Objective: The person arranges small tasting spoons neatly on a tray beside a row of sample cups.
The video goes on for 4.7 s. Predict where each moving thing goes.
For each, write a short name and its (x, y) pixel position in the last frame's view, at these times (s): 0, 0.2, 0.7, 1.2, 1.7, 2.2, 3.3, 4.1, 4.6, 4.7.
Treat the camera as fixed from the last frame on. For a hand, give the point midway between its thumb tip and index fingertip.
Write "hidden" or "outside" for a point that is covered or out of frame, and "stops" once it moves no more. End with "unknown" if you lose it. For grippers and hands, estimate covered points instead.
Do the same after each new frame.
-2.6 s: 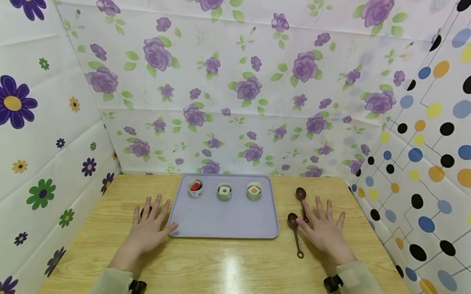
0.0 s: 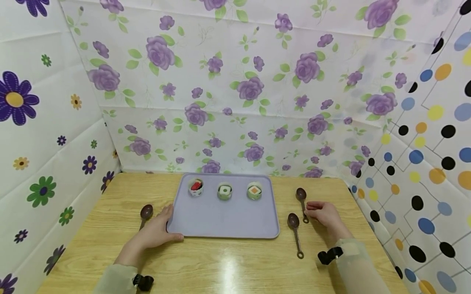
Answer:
small brown spoon: (303, 203) (303, 203) (303, 203) (303, 203) (303, 204) (303, 204) (307, 202) (300, 198) (285, 197) (282, 198)
right hand: (301, 205) (302, 205) (299, 206) (299, 207) (300, 209) (299, 209) (302, 206) (294, 201) (280, 202) (276, 202)

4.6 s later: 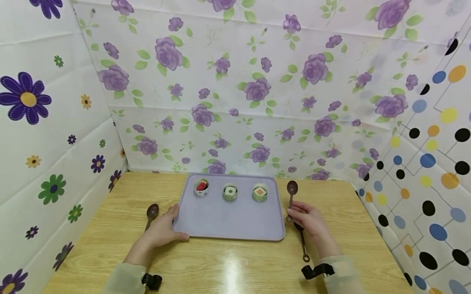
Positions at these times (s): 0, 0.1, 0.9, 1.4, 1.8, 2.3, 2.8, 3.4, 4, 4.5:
small brown spoon: (291, 199) (287, 200) (256, 205) (237, 206) (223, 203) (215, 198) stops
right hand: (286, 203) (282, 204) (253, 211) (233, 212) (220, 208) (212, 203) (210, 200) stops

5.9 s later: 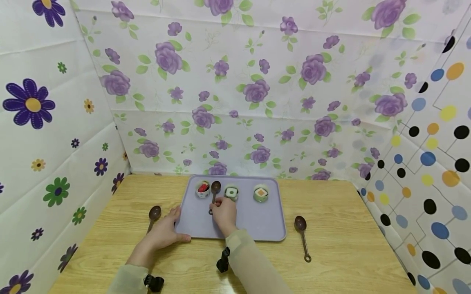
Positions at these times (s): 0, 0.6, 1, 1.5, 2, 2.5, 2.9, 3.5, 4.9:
right hand: (211, 201) (212, 202) (216, 202) (229, 201) (257, 199) (290, 207) (305, 218) (301, 234) (298, 239)

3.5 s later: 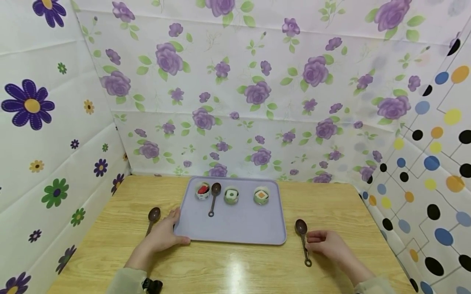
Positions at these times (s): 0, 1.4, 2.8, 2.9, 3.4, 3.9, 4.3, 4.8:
small brown spoon: (304, 241) (302, 239) (302, 237) (302, 237) (300, 233) (296, 222) (290, 212) (281, 207)
right hand: (302, 237) (298, 243) (298, 242) (299, 242) (297, 236) (292, 226) (285, 215) (278, 209)

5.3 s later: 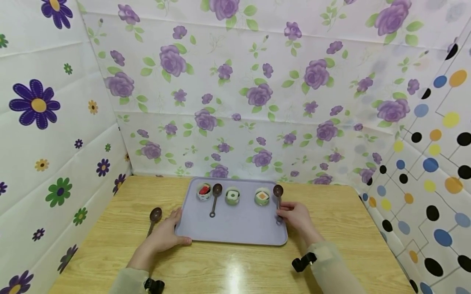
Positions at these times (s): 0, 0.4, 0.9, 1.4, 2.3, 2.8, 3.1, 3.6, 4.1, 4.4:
right hand: (274, 206) (272, 205) (270, 205) (269, 205) (269, 209) (269, 207) (271, 206) (276, 209) (279, 222) (279, 224)

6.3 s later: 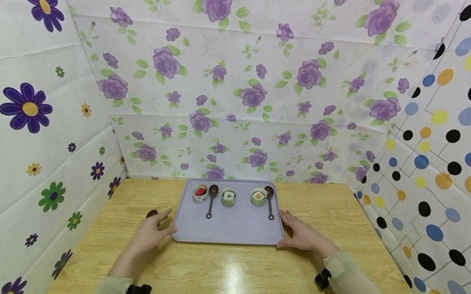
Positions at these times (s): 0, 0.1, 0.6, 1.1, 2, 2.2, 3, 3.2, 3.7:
small brown spoon: (150, 215) (150, 215) (150, 215) (150, 215) (145, 233) stops
left hand: (174, 216) (165, 215) (143, 227) (145, 230) stops

